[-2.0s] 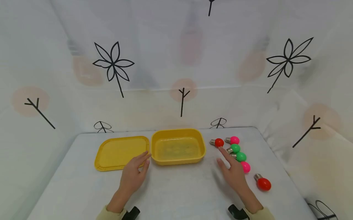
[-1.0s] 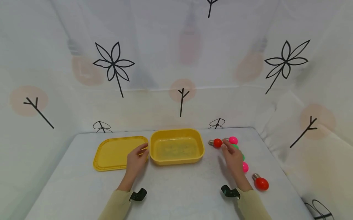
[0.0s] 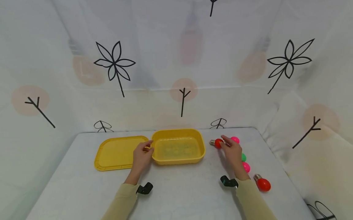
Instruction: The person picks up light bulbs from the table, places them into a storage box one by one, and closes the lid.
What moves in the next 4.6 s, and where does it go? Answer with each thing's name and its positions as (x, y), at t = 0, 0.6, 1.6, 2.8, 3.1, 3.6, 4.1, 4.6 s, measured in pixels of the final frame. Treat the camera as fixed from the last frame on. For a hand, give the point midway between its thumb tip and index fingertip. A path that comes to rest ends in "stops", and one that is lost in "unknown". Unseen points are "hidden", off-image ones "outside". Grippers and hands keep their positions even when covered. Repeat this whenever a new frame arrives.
red light bulb: (217, 144) (217, 143) (217, 143) (216, 138) (213, 136) (206, 134) (197, 135) (191, 136)
right hand: (228, 139) (224, 141) (222, 143) (222, 137) (219, 136) (212, 134) (203, 134) (197, 135)

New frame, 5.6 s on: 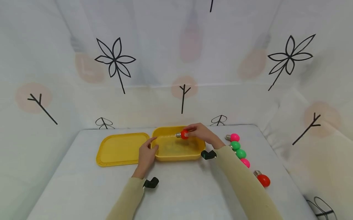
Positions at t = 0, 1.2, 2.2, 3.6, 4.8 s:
red light bulb: (183, 134) (172, 137) (166, 140) (161, 153) (161, 153)
right hand: (189, 133) (177, 134) (171, 138) (179, 132) (210, 133)

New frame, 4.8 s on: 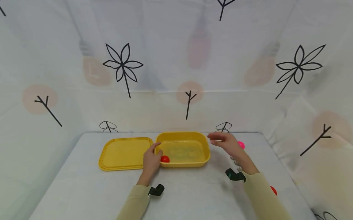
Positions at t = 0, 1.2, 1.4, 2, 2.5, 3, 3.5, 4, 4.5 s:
red light bulb: (274, 191) (274, 191) (274, 191) (268, 190) (264, 185) (265, 184) (269, 177) (264, 171) (261, 169)
right hand: (215, 139) (257, 161) (264, 166) (273, 184) (268, 184) (272, 185) (274, 178) (271, 171) (268, 168)

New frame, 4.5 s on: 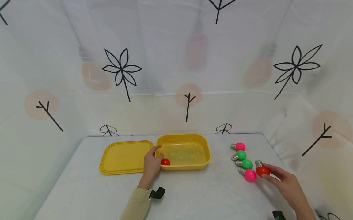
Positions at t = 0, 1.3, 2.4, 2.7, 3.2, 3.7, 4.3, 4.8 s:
red light bulb: (262, 170) (253, 170) (238, 168) (234, 167) (229, 165) (223, 162) (216, 158) (207, 155)
right hand: (269, 169) (258, 169) (243, 168) (239, 166) (234, 165) (228, 161) (220, 157) (213, 155)

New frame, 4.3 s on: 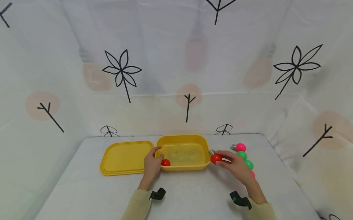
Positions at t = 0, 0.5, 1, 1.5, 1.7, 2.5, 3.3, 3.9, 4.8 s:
red light bulb: (216, 158) (204, 157) (202, 157) (199, 153) (196, 152) (182, 151) (182, 145) (181, 148) (180, 149)
right hand: (221, 158) (213, 156) (204, 155) (203, 153) (201, 152) (191, 150) (187, 145) (187, 147) (187, 149)

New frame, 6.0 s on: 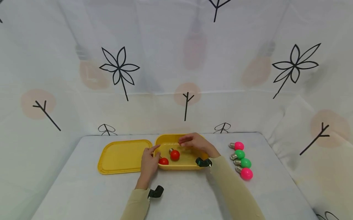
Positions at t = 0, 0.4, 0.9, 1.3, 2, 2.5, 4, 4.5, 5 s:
right hand: (185, 144) (186, 140) (192, 139) (200, 143) (221, 149) (236, 154) (253, 170) (251, 172) (251, 174)

